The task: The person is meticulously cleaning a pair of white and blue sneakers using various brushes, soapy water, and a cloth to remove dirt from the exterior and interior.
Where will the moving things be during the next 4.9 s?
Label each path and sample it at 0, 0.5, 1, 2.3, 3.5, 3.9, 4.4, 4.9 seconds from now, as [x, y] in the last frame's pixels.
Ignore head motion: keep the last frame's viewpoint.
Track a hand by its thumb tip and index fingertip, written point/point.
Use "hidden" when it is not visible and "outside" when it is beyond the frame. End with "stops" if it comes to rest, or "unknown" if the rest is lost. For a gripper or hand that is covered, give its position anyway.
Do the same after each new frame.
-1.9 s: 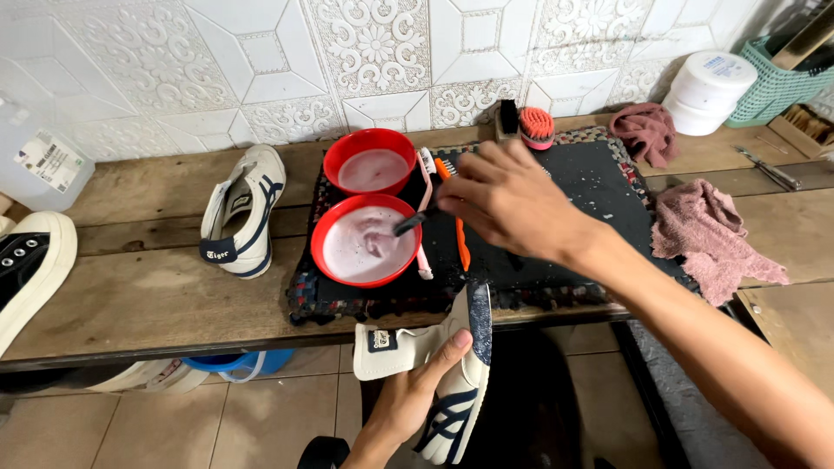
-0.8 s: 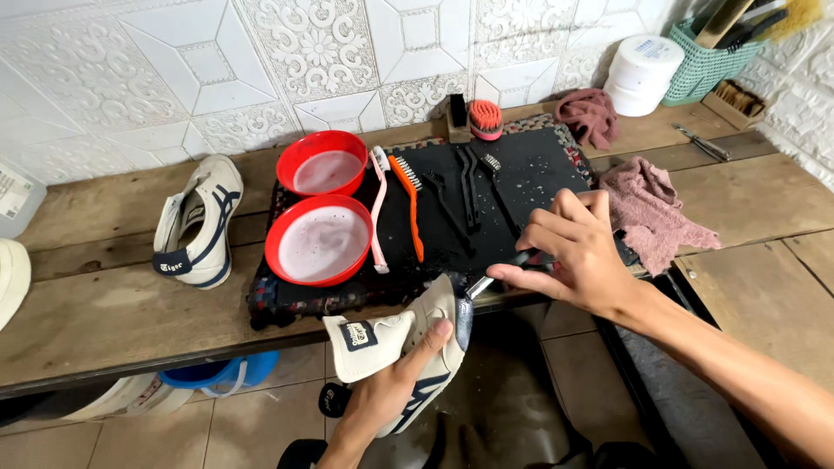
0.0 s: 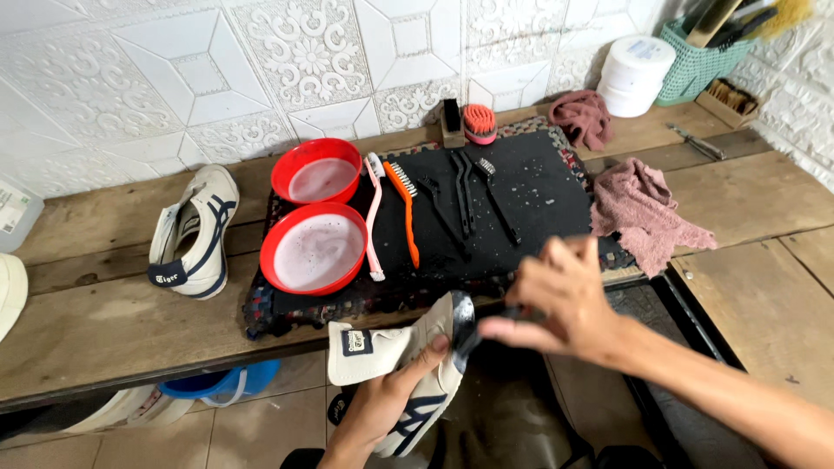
white and navy sneaker: [417, 378] [415, 377] [409, 365] [431, 395] [344, 363] [351, 270] [416, 229] [418, 233]
black scrubbing brush: [495, 323] [492, 336] [498, 332] [508, 394] [340, 212] [507, 258] [524, 280] [519, 285]
left hand: [442, 335]/[433, 292] [440, 336]/[439, 298] [449, 359]/[445, 332] [441, 452]/[420, 389] [409, 427]/[389, 382] [414, 331]/[418, 319] [478, 302]/[465, 298] [470, 307]/[464, 299]
right hand: [485, 322]/[521, 295] [482, 328]/[520, 301] [484, 324]/[521, 307] [476, 375]/[480, 352] [392, 217]/[343, 202] [503, 266]/[516, 246] [515, 307]/[545, 292] [512, 302]/[542, 289]

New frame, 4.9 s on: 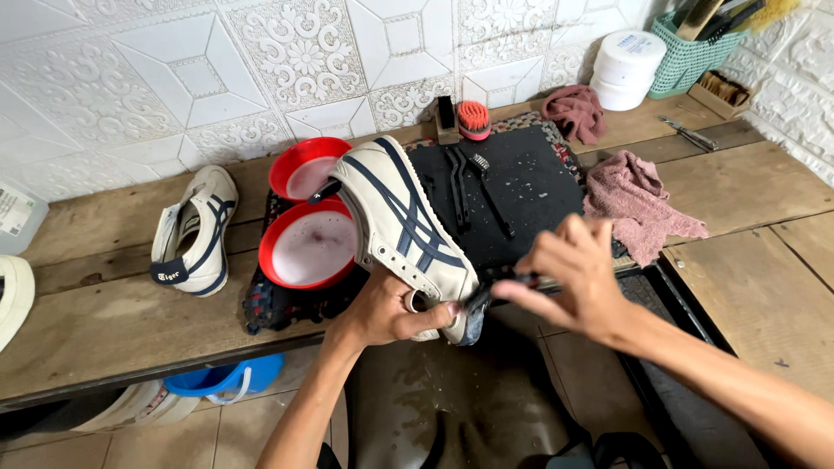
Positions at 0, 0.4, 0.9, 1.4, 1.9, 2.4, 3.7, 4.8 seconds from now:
white and navy sneaker: [404, 232] [406, 233] [397, 227] [399, 226] [403, 227] [373, 218] [343, 339] [331, 381]
black scrubbing brush: [504, 280] [500, 319] [500, 312] [500, 310] [497, 299] [487, 279] [465, 294] [446, 350]
left hand: [455, 302]/[451, 294] [454, 290]/[424, 302] [466, 263]/[421, 287] [458, 275]/[414, 294] [455, 293]/[405, 306] [427, 270]/[402, 284] [392, 329]/[352, 367] [383, 357]/[336, 399]
right hand: [497, 296]/[526, 283] [491, 310]/[520, 297] [499, 303]/[529, 293] [501, 304]/[531, 290] [491, 299]/[517, 285] [471, 274]/[501, 257] [445, 301]/[480, 286] [429, 341]/[463, 317]

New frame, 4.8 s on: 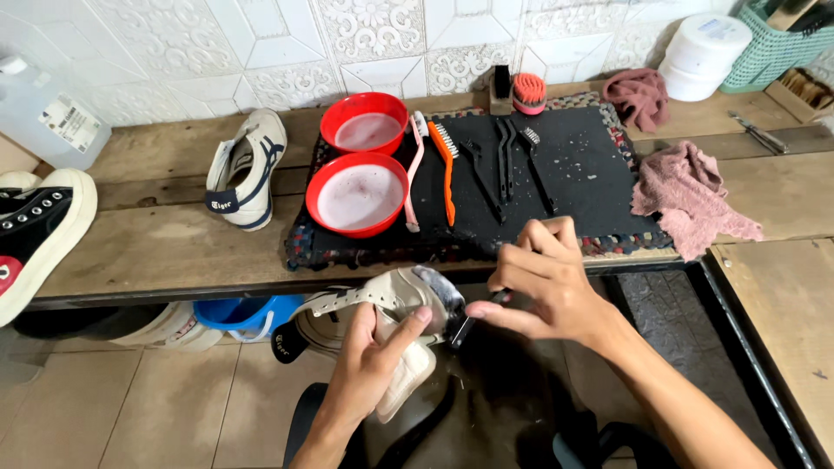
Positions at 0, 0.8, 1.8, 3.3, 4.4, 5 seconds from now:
white and navy sneaker: [371, 319] [362, 319] [384, 216] [424, 321] [426, 323] [446, 330]
black scrubbing brush: [487, 304] [490, 304] [499, 284] [490, 308] [569, 164] [569, 164]
light pink terry cloth: [688, 197] [688, 197] [688, 197] [688, 197] [688, 197] [494, 263]
left hand: [422, 305]/[374, 336] [425, 334]/[381, 354] [427, 318]/[402, 306] [413, 280]/[427, 275] [412, 314]/[430, 303] [476, 311]/[480, 301]
right hand: [473, 292]/[508, 276] [464, 316]/[503, 297] [487, 286]/[519, 277] [478, 305]/[515, 284] [604, 154]/[637, 146] [518, 273]/[528, 277]

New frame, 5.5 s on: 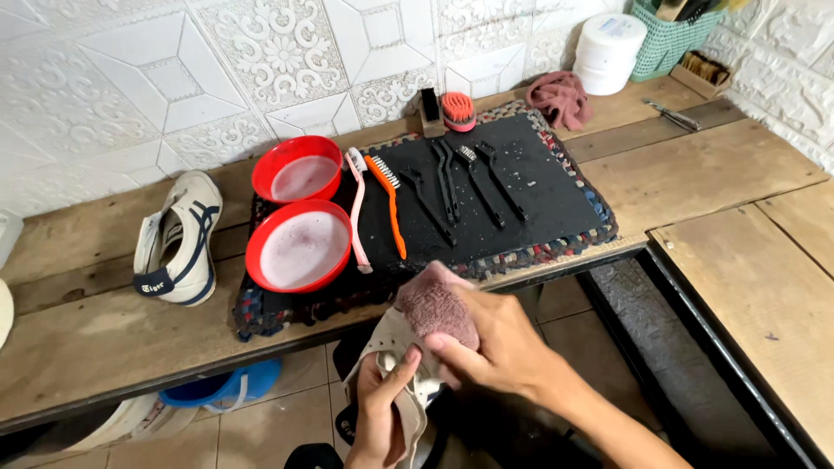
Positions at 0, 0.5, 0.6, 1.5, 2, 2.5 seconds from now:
white and navy sneaker: [395, 375] [390, 373] [383, 367] [358, 384] [324, 393] [335, 393]
light pink terry cloth: [437, 307] [437, 318] [444, 333] [415, 325] [417, 330] [427, 340]
left hand: [412, 352]/[424, 359] [379, 341]/[406, 322] [361, 343]/[376, 356] [420, 368]/[392, 324] [434, 381]/[398, 341] [435, 386]/[406, 354]
right hand: [449, 318]/[443, 317] [435, 342]/[454, 349] [443, 349]/[451, 343] [436, 339]/[450, 322] [415, 325]/[435, 332] [417, 316]/[436, 326]

